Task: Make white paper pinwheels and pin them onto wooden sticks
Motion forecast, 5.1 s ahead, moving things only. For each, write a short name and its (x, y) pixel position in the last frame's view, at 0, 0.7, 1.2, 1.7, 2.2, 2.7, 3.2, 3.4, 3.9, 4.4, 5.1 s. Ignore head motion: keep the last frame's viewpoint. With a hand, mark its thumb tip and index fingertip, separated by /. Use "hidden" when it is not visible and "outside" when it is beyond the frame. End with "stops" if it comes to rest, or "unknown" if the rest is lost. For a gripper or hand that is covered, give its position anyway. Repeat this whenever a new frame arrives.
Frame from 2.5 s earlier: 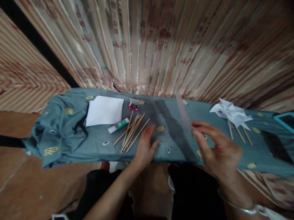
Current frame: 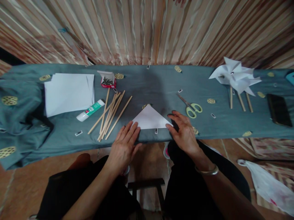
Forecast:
square white paper sheet: (150, 120) (150, 121) (156, 114) (147, 116) (152, 130) (152, 130) (151, 123) (150, 123) (149, 120) stops
left hand: (140, 143)/(141, 128) (135, 133)/(133, 116) (144, 125)/(146, 108) (144, 136)/(147, 132) (132, 135)/(142, 127) (138, 135)/(145, 134) (137, 131)/(137, 120) (137, 131)/(135, 119) (149, 140)/(155, 127) (153, 142)/(154, 126) (153, 142)/(153, 126)
right hand: (167, 125)/(167, 116) (166, 126)/(164, 117) (166, 135)/(160, 127) (163, 137)/(153, 128) (164, 133)/(156, 129) (165, 142)/(156, 138) (162, 128)/(162, 119) (161, 124)/(161, 116) (160, 122)/(160, 115) stops

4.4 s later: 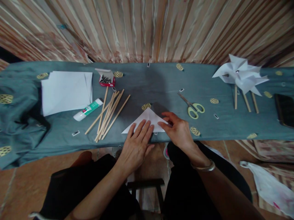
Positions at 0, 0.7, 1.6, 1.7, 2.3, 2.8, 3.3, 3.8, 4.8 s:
square white paper sheet: (148, 120) (148, 120) (149, 122) (150, 123) (150, 124) (148, 122) (146, 119) (140, 116) (122, 81)
scissors with pale green handles: (192, 107) (192, 107) (192, 107) (192, 107) (192, 107) (192, 107) (192, 107) (192, 107) (172, 119)
left hand: (153, 143)/(154, 126) (152, 143)/(153, 127) (146, 143)/(150, 127) (142, 144)/(146, 127) (128, 149)/(127, 131) (127, 137)/(116, 116) (128, 129)/(135, 135) (133, 125)/(131, 119) (111, 94)/(108, 93)
right hand: (160, 122)/(160, 115) (160, 122)/(161, 114) (155, 129)/(161, 114) (159, 129)/(166, 114) (179, 126)/(177, 116) (170, 123)/(170, 123) (174, 123)/(174, 122) (198, 108)/(193, 102) (176, 125)/(168, 115)

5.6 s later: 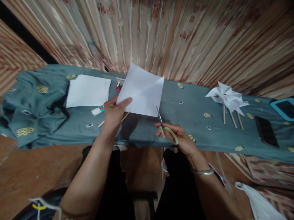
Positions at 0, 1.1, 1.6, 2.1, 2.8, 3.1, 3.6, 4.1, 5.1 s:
square white paper sheet: (142, 92) (144, 94) (144, 93) (144, 95) (145, 96) (145, 96) (149, 99) (148, 99) (153, 103)
left hand: (132, 99)/(129, 98) (133, 100)/(131, 99) (134, 100)/(131, 99) (134, 100)/(131, 98) (136, 100)/(132, 100) (136, 101)/(133, 100) (139, 103)/(137, 101) (139, 103)/(137, 102) (144, 108)/(141, 105)
right hand: (162, 132)/(154, 126) (160, 133)/(154, 127) (161, 133)/(154, 128) (160, 136)/(154, 129) (160, 138)/(155, 131) (160, 138)/(155, 131) (161, 137)/(155, 130) (160, 137)/(155, 130) (161, 134)/(160, 135)

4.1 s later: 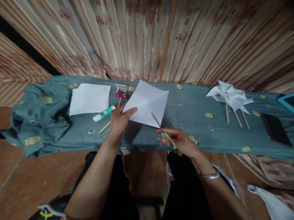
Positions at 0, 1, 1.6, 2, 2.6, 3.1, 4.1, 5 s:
square white paper sheet: (147, 103) (152, 107) (153, 107) (153, 108) (140, 101) (157, 128) (156, 109) (144, 101)
scissors with pale green handles: (163, 131) (165, 131) (166, 131) (165, 132) (174, 136) (181, 121) (178, 118) (166, 134)
left hand: (138, 108)/(135, 106) (143, 112)/(140, 109) (144, 113)/(141, 110) (144, 114)/(141, 110) (133, 109)/(131, 107) (150, 126)/(148, 122) (144, 109)/(147, 107) (132, 102)/(136, 99)
right hand: (160, 141)/(156, 133) (160, 138)/(160, 138) (161, 138)/(162, 139) (160, 140)/(162, 140) (170, 143)/(167, 137) (171, 126)/(176, 117) (167, 122)/(170, 117) (160, 141)/(162, 141)

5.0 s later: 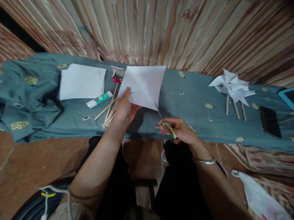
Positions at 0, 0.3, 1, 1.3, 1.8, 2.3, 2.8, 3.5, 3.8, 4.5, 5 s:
square white paper sheet: (143, 86) (145, 87) (146, 87) (144, 87) (144, 87) (144, 88) (150, 89) (153, 90) (154, 92) stops
left hand: (130, 87)/(133, 84) (132, 87)/(135, 85) (132, 88)/(135, 86) (131, 88)/(134, 85) (131, 88)/(134, 85) (146, 100)/(139, 90) (150, 103)/(144, 93) (152, 106)/(147, 98) (152, 106)/(147, 98) (153, 109)/(147, 101) (153, 109)/(147, 103)

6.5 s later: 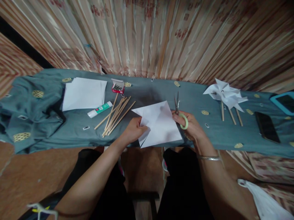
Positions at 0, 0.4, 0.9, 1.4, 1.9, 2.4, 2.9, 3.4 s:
square white paper sheet: (158, 124) (162, 102) (141, 98) (137, 94) stops
scissors with pale green handles: (178, 114) (186, 110) (169, 116) (159, 132) stops
left hand: (146, 129)/(148, 128) (139, 105)/(147, 108) (133, 102)/(132, 97) (129, 99)/(129, 94) (131, 99)/(131, 94) (130, 99)/(130, 95) (130, 99)/(129, 94) (129, 100)/(128, 94)
right hand: (172, 117)/(169, 117) (173, 110)/(174, 108) (161, 117)/(159, 119) (152, 139)/(151, 136) (153, 139)/(152, 137) (152, 138)/(151, 137) (151, 140)/(151, 137) (151, 141)/(152, 137)

